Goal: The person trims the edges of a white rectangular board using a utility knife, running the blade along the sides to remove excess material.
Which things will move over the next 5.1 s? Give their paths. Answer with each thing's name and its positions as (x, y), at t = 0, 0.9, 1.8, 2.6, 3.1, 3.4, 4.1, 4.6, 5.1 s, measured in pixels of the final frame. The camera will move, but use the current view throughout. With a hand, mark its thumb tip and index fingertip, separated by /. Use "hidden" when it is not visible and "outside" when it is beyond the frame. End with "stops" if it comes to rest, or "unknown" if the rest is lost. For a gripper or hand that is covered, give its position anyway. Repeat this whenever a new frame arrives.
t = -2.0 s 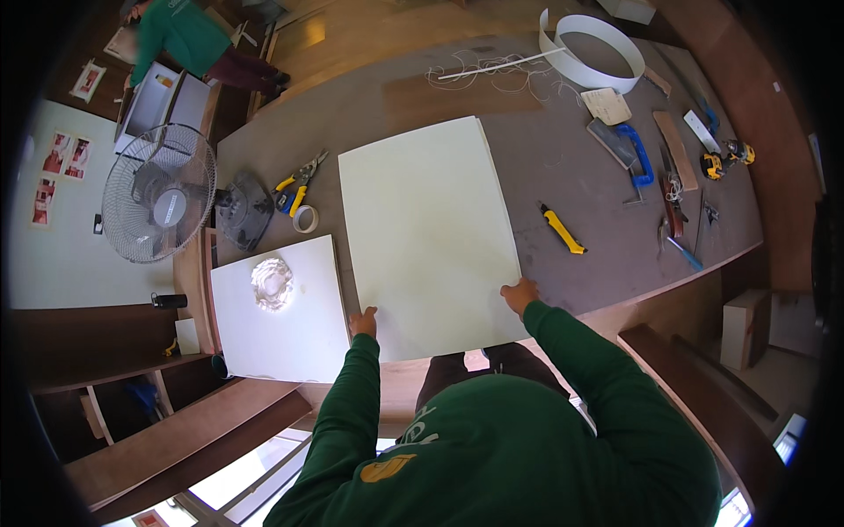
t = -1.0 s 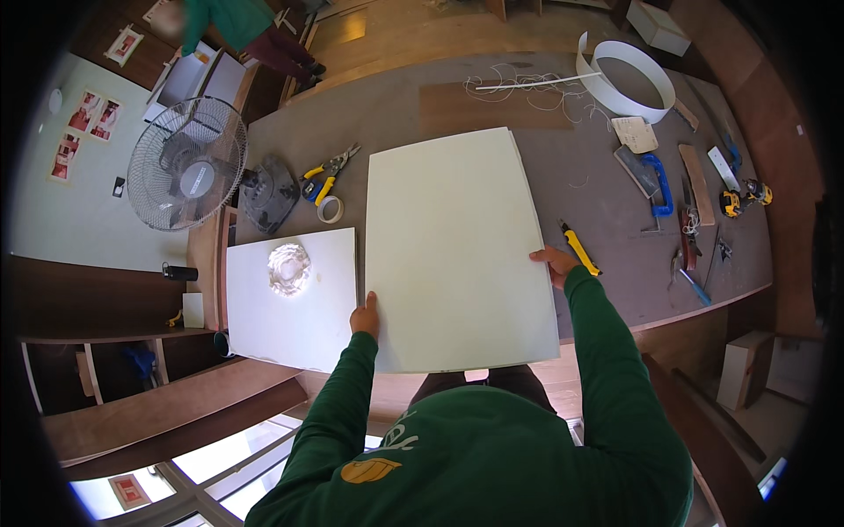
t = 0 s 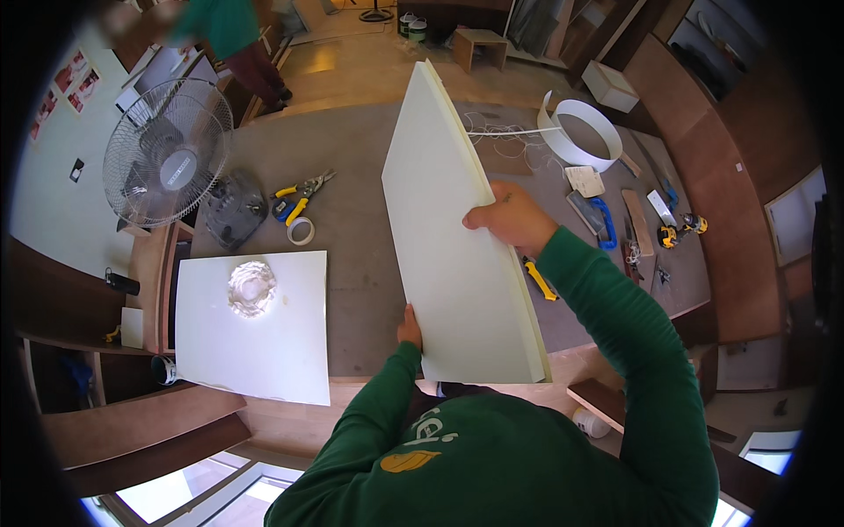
white rectangular board: (455, 237) (466, 252) (519, 289) (540, 294) (536, 293) (546, 290) (564, 303) (559, 302) (559, 297)
left hand: (407, 303)/(422, 316) (406, 226)/(438, 173) (437, 271)/(456, 244) (551, 305)/(549, 299) (554, 303)/(548, 299) (578, 347)/(594, 323) (598, 358)/(614, 344) (594, 357)/(613, 341) (605, 359)/(623, 340)
right hand: (465, 221)/(463, 206) (478, 277)/(481, 262) (597, 382)/(598, 362) (617, 359)/(619, 358) (615, 355)/(616, 358) (613, 361)/(618, 357) (615, 378)/(629, 359) (613, 378)/(629, 359) (619, 375)/(631, 351)

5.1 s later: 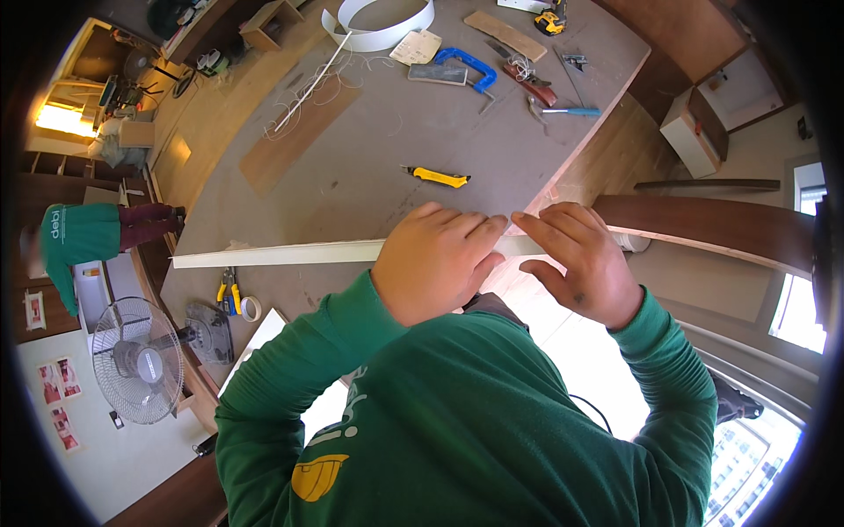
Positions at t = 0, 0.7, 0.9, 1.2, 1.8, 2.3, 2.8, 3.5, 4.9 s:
white rectangular board: (367, 252) (368, 249) (366, 248) (369, 250) (343, 253) (333, 242) (327, 244) (297, 259) (276, 266)
left hand: (492, 262)/(501, 224) (489, 259)/(504, 218) (488, 257)/(504, 218) (488, 258)/(504, 222) (360, 259)/(345, 213) (373, 235)/(368, 199) (375, 241)/(371, 205) (287, 247)/(264, 206) (227, 240)/(192, 220)
right hand: (537, 261)/(526, 227) (537, 255)/(517, 228) (537, 254)/(517, 226) (540, 256)/(518, 228) (506, 255)/(485, 212) (410, 230)/(395, 210) (414, 235)/(392, 212) (403, 242)/(368, 200) (309, 227)/(257, 210)

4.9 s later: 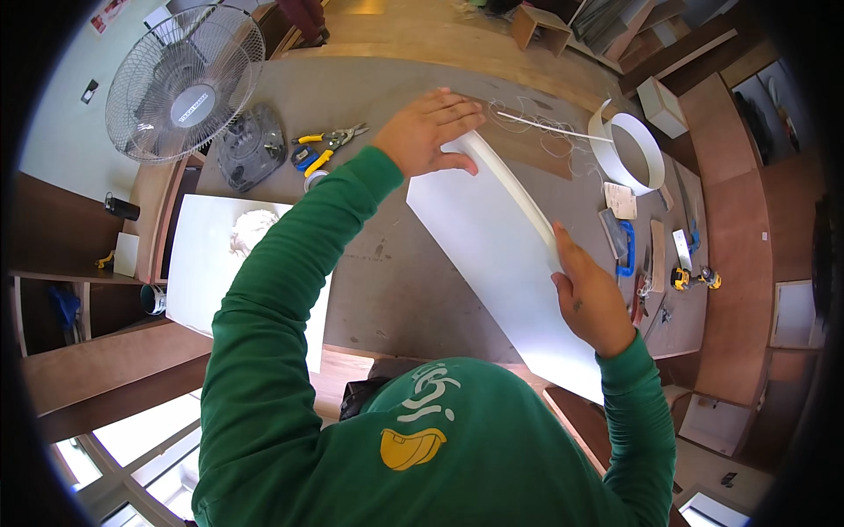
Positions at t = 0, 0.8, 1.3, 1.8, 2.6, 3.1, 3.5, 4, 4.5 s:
white rectangular board: (501, 257) (492, 237) (491, 234) (488, 243) (510, 261) (550, 297) (547, 293) (561, 301) (563, 303)
left hand: (472, 169)/(481, 117) (444, 131)/(463, 93) (442, 127)/(462, 93) (444, 145)/(472, 119) (460, 151)/(465, 136) (549, 259)/(551, 250) (555, 250)/(551, 247) (592, 312)/(592, 312) (598, 316)/(594, 315)
right hand: (560, 277)/(560, 223) (564, 277)/(563, 222) (565, 276)/(563, 222) (557, 283)/(556, 228) (558, 284)/(564, 254) (603, 327)/(603, 326) (603, 322)/(601, 321) (612, 346)/(613, 342) (611, 340)/(610, 337)

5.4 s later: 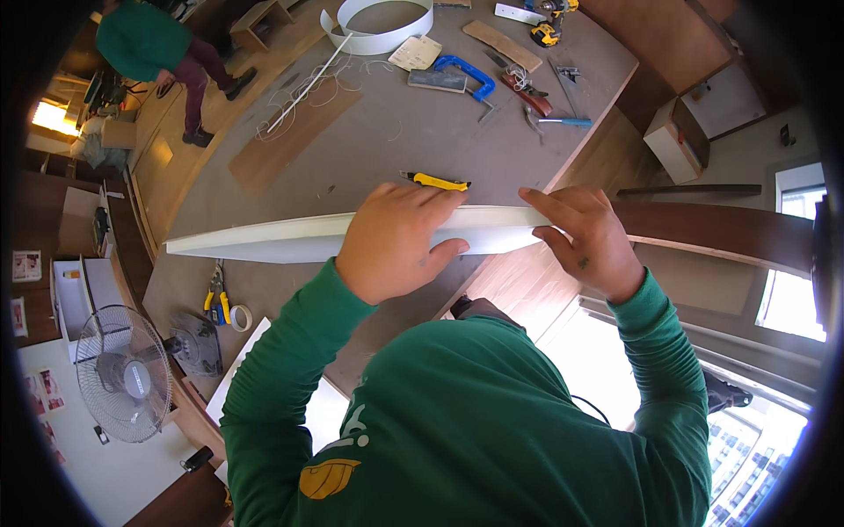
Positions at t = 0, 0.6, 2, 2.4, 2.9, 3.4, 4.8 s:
white rectangular board: (376, 236) (385, 252) (427, 253) (417, 228) (403, 235) (354, 249) (297, 277)
left hand: (460, 241)/(466, 198) (457, 262)/(475, 224) (482, 273)/(500, 255) (465, 201)/(466, 198) (452, 195)/(450, 198) (365, 210)/(364, 207) (203, 228)/(202, 230)
right hand: (545, 235)/(531, 197) (545, 258)/(531, 229) (556, 259)/(548, 251) (541, 209)/(540, 200) (532, 194)/(531, 195) (493, 211)/(487, 196) (357, 209)/(368, 213)

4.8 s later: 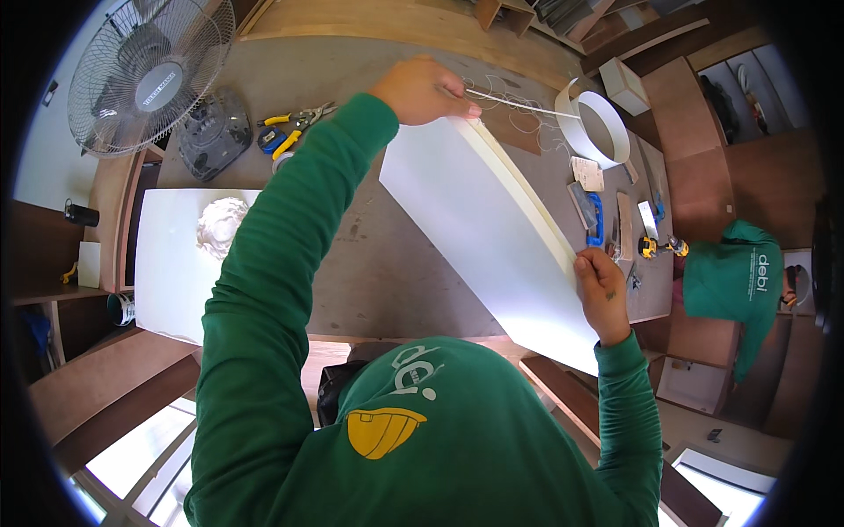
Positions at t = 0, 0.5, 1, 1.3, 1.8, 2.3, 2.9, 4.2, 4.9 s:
white rectangular board: (488, 237) (493, 232) (471, 253) (465, 247) (466, 238) (461, 233) (464, 239) (466, 228) (466, 227)
yellow and black utility knife: (526, 264) (526, 264) (526, 264) (515, 257) (513, 246) (497, 182) (440, 167) (427, 162) (428, 162)
left hand: (475, 113)/(449, 104) (434, 100)/(411, 71) (375, 97)/(373, 88) (364, 104)/(362, 88) (379, 112)/(356, 87) (363, 110)/(352, 97) (338, 116)/(345, 116) (344, 116)/(363, 117) (349, 115)/(362, 112)
right hand: (580, 260)/(576, 267) (569, 279)/(567, 278) (546, 249)/(551, 248) (511, 276)/(522, 263) (510, 253)/(507, 251) (499, 180)/(487, 183) (430, 142)/(423, 153) (418, 135)/(407, 146) (415, 139)/(408, 146)

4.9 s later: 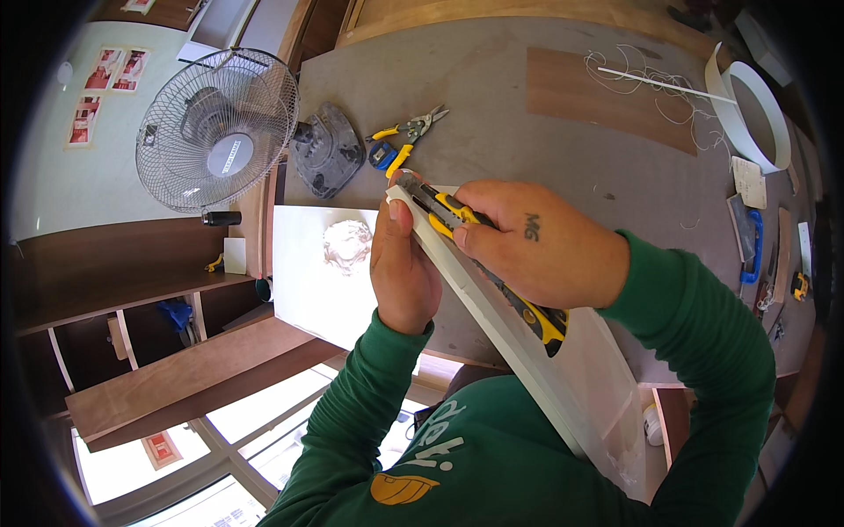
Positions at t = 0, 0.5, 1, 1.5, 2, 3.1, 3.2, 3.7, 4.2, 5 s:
white rectangular board: (543, 337) (542, 338) (542, 338) (541, 336) (538, 339) (541, 314) (539, 299) (545, 329) (525, 337) (526, 319)
yellow and black utility knife: (491, 261) (492, 263) (491, 265) (493, 263) (489, 264) (501, 242) (516, 231) (562, 235) (504, 214) (494, 179)
left hand: (384, 202)/(418, 174) (383, 202)/(420, 178) (384, 203)/(419, 179) (392, 205)/(413, 173) (387, 204)/(423, 180) (403, 181)/(445, 162) (420, 175)/(450, 158) (465, 148)/(481, 144) (476, 146)/(488, 150) (472, 134)/(478, 164)
right hand: (467, 234)/(469, 232) (467, 231)/(472, 235) (466, 233)/(475, 239) (465, 239)/(476, 235) (460, 232)/(476, 237) (460, 211)/(454, 211) (482, 190)/(472, 182) (565, 229)/(579, 186) (506, 212)/(527, 199) (491, 178)/(518, 181)

